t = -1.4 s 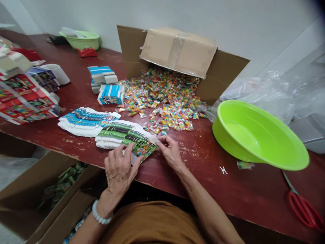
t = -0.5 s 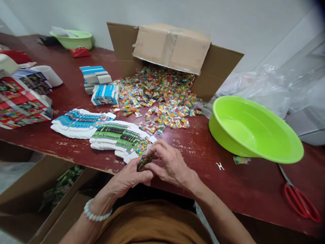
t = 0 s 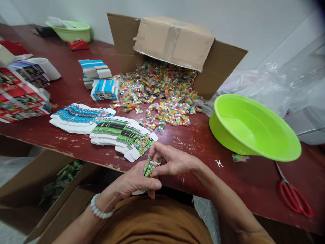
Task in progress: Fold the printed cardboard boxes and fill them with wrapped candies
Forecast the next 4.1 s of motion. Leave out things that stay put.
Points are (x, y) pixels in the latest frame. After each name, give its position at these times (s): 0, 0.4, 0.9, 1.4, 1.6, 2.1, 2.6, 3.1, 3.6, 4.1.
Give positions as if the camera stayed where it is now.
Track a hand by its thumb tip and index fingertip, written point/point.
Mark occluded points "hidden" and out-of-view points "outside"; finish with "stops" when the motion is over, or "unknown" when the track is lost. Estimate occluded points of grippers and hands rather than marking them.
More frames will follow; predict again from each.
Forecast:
green printed candy box: (149, 169) (148, 155) (149, 166) (144, 168) (142, 168) (143, 166) (139, 193) (126, 184) (137, 175) (135, 175)
wrapped colorful candy: hidden hidden hidden hidden hidden hidden (161, 124) (153, 142) hidden hidden
left hand: (162, 184)/(155, 180) (156, 158)/(152, 153) (148, 155)/(143, 151) (145, 151)/(148, 150) (141, 147)/(152, 159) (143, 148)/(152, 147) (142, 182)/(141, 175) (130, 182)/(134, 173) (141, 164)/(144, 160) (136, 152)/(145, 154)
right hand: (151, 175)/(150, 159) (153, 147)/(154, 154) (151, 150)/(152, 150) (149, 151)/(148, 152) (146, 151)/(147, 152) (147, 156)/(148, 160) (158, 125)/(159, 120) (158, 137)/(156, 138) (142, 162)/(143, 166) (139, 162)/(137, 164)

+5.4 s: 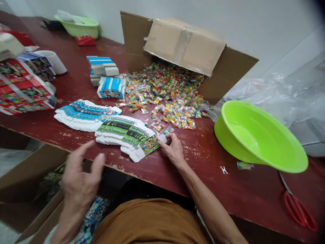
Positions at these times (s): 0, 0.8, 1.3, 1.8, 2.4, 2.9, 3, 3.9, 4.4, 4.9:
green printed candy box: (149, 146) (150, 175) (155, 182) (148, 161) (152, 165) (152, 172) (151, 173) (150, 172) (145, 196) (125, 188)
wrapped colorful candy: (167, 131) (167, 131) (167, 131) (167, 131) (167, 131) (167, 131) (167, 131) (167, 131) (167, 131) (152, 151)
left hand: (105, 154)/(97, 139) (157, 172)/(162, 175) (166, 201)/(163, 192) (161, 172)/(158, 168) (156, 166)/(144, 148) (152, 160)/(145, 153) (151, 158)/(146, 150) (149, 154)/(155, 150) (148, 184)/(146, 178) (126, 181)/(133, 170)
right hand: (157, 141)/(163, 138) (158, 167)/(161, 166) (159, 183)/(151, 160) (158, 171)/(157, 137) (156, 158)/(158, 143) (155, 157)/(156, 151) (156, 156)/(157, 157) (154, 160)/(157, 167) (166, 132)/(169, 127) (158, 144)/(161, 143)

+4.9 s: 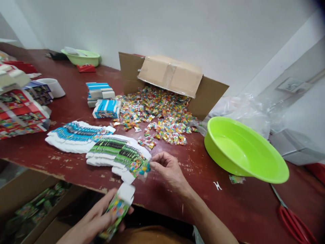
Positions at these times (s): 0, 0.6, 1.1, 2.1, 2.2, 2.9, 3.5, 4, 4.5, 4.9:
green printed candy box: (116, 214) (132, 193) (134, 197) hidden hidden hidden hidden hidden hidden hidden
green printed candy box: (136, 167) (136, 167) (136, 167) (136, 167) (136, 167) (137, 199) (139, 205) (140, 198) (143, 174) (145, 182)
left hand: (118, 206)/(126, 193) (134, 174)/(143, 178) (132, 170)/(145, 170) unknown
right hand: (150, 163)/(154, 162) (144, 175)/(143, 166) (141, 180)/(137, 183) (141, 163)/(151, 155) (142, 162)/(152, 156) (140, 188)/(145, 181) (150, 194)/(151, 196) (147, 201)/(151, 183) (149, 172)/(148, 170) (149, 174)/(149, 165)

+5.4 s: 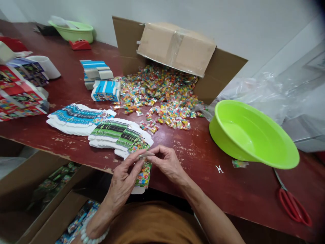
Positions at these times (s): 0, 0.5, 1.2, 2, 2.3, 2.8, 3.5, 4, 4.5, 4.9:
left hand: (145, 160)/(143, 151) (142, 154)/(151, 153) (143, 154)/(151, 150) (145, 154)/(156, 160) (143, 155)/(155, 157) (145, 156)/(151, 149) (143, 155)/(153, 170) (144, 154)/(151, 169) (144, 155)/(152, 159) (142, 153)/(147, 151)
right hand: (145, 157)/(148, 154) (146, 159)/(146, 161) (148, 159)/(150, 163) (147, 154)/(147, 157) (146, 157)/(144, 158) (147, 155)/(147, 159) (146, 159)/(147, 160) (145, 159)/(146, 161) (146, 155)/(150, 159) (141, 166)/(144, 164)

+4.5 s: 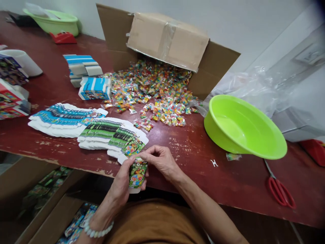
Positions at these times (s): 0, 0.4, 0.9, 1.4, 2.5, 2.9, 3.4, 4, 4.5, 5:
green printed candy box: (137, 174) (134, 173) (126, 205) (106, 204) (126, 184) (129, 179) (118, 182) hidden hidden hidden
green printed candy box: (133, 147) (133, 147) (133, 147) (133, 147) (133, 147) (133, 147) (133, 147) (132, 149) (132, 177) (133, 189)
wrapped colorful candy: hidden hidden (150, 127) (138, 166) hidden hidden hidden hidden hidden hidden
left hand: (138, 154)/(147, 158) (135, 153)/(141, 149) (128, 182)/(129, 177) (112, 211)/(115, 199) (128, 160)/(138, 159) (124, 157)/(140, 156) (114, 162)/(122, 156) (106, 158)/(97, 145) (139, 169)/(144, 180) (143, 185)/(147, 186)
right hand: (139, 154)/(144, 158) (135, 166)/(138, 164) (148, 127)/(150, 122) (140, 158)/(142, 150) (131, 171)/(126, 172) (129, 165)/(128, 165) (127, 174)/(124, 162) (142, 142)/(148, 143) (136, 169)/(138, 159) (141, 189)/(133, 167)

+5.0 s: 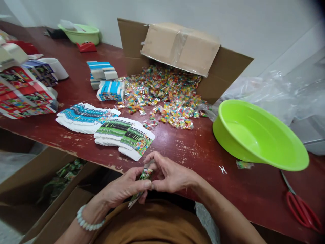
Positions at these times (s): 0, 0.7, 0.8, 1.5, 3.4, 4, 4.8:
green printed candy box: (142, 184) (146, 159) (149, 160) (148, 172) (124, 203) (147, 174) (142, 175)
wrapped colorful candy: hidden hidden hidden hidden (182, 125) (154, 160) hidden
left hand: (151, 181)/(155, 184) (155, 162)/(149, 153) (155, 163)/(145, 148) (149, 159)/(146, 155) (123, 203)/(126, 193) (154, 175)/(155, 162) (143, 156)/(151, 162)
right hand: (149, 185)/(143, 164) (152, 154)/(153, 161) (153, 153)/(153, 157) (151, 156)/(152, 150) (182, 124)/(182, 123) (156, 163)/(149, 158) (156, 158)/(151, 158)

